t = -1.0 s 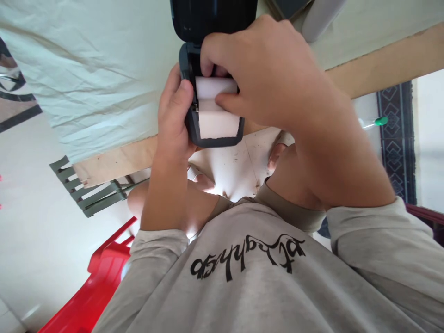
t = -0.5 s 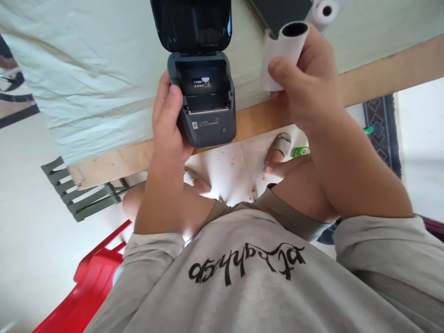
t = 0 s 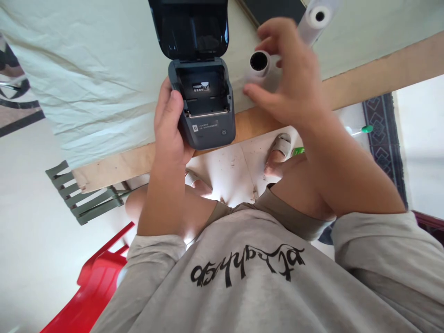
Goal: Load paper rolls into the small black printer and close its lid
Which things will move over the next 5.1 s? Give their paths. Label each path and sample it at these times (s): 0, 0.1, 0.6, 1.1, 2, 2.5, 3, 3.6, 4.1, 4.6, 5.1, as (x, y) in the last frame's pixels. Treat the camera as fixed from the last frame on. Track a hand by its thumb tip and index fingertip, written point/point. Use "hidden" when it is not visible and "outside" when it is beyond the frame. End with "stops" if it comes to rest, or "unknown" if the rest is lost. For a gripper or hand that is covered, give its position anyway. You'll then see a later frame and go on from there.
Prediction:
small black printer: (201, 95) (199, 96) (202, 95) (201, 96) (201, 97) (201, 98) (199, 100) (199, 100) (201, 100) (204, 100) (201, 107)
thick white paper roll with narrow core: (314, 23) (314, 23) (309, 26) (310, 20) (308, 42) (321, 28) (205, 84) (200, 98) (204, 103) (208, 104) (211, 133)
left hand: (174, 84)/(188, 73) (177, 86)/(187, 73) (173, 85)/(187, 72) (178, 86)/(186, 72) (182, 89)/(188, 68) (175, 85)/(194, 76) (176, 86)/(196, 77) (177, 88)/(188, 75) (204, 118)/(179, 67) (208, 123)/(183, 69) (196, 110)/(188, 79)
right hand: (256, 87)/(259, 39) (300, 44)/(310, 1) (303, 45)/outside (311, 43)/outside (319, 35)/(299, 22) (330, 14)/outside (214, 88)/(190, 69) (212, 94)/(213, 102) (222, 118)/(223, 109) unknown

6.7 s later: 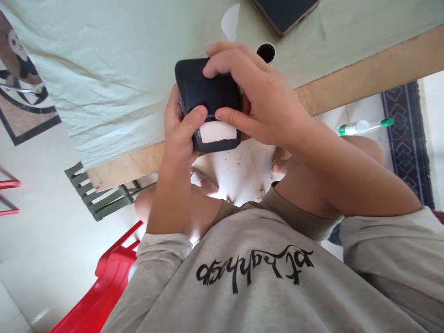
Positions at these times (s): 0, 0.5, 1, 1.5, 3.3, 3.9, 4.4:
thick white paper roll with narrow core: (217, 131) (216, 130) (215, 130) (213, 130) hidden (332, 27) (329, 25)
left hand: (203, 107)/(201, 83) (174, 87)/(195, 86) (173, 86)/(196, 82) (174, 88)/(195, 85) (177, 86)/(193, 82) stops

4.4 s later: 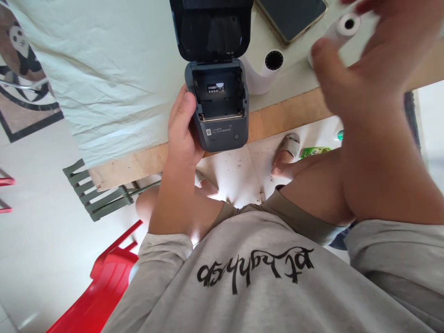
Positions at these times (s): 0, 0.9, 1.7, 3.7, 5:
thin paper roll with wide black core: (269, 70) (265, 77) (270, 69) (227, 129) (220, 131)
left hand: (189, 86)/(206, 83) (187, 86)/(208, 85) (190, 88)/(206, 83) (225, 126)/(197, 68) (176, 86)/(199, 80)

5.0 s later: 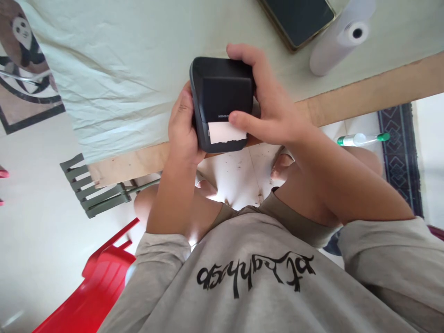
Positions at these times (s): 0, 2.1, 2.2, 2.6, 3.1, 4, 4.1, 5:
small black printer: (222, 104) (221, 102) (221, 102) (221, 103) (219, 94) (222, 96) (222, 97) (220, 99)
thin paper roll with wide black core: (226, 132) (310, 49) (311, 52) (273, 77) (267, 77) stops
thick white paper roll with narrow core: (338, 47) (338, 47) (338, 47) (338, 47) (338, 47) (348, 52) (333, 58) hidden
left hand: (184, 85)/(207, 81) (202, 89)/(213, 88) (203, 91)/(214, 90) (201, 92)/(214, 93) (198, 90)/(208, 83) (200, 90)/(211, 86) (199, 91)/(213, 87) (201, 99)/(207, 84)
right hand: (229, 121)/(223, 57) (312, 34)/(294, 40) (298, 48)/(296, 43) (268, 96)/(268, 63) (373, 40)/outside (338, 63)/(354, 23) (337, 69)/(346, 33) unknown

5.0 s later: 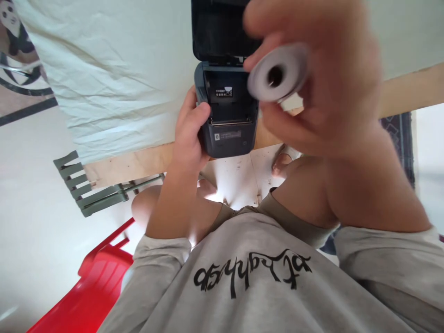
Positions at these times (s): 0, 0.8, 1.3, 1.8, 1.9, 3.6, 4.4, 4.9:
thick white paper roll with narrow core: hidden (226, 111) (235, 113) (237, 141) (236, 139) (235, 138) (232, 136) (235, 119)
left hand: (207, 102)/(213, 86) (200, 105)/(214, 90) (232, 139)/(208, 64) (230, 132)/(215, 76) (226, 118)/(214, 79) (225, 121)/(210, 75) (197, 84)/(215, 69) (200, 86)/(215, 87)

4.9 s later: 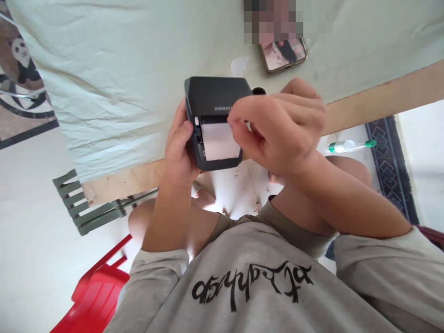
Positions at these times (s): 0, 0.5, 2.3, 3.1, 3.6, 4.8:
thick white paper roll with narrow core: (221, 137) (216, 126) (356, 43) stops
smartphone: (280, 32) (280, 32) hidden (274, 35) (276, 50) (276, 50)
left hand: (186, 114)/(201, 111) (188, 117)/(200, 99) (191, 119)/(198, 97) (193, 123)/(198, 96) (189, 121)/(200, 96) (183, 118)/(200, 96)
right hand: (236, 110)/(239, 120) (226, 121)/(225, 119) unknown

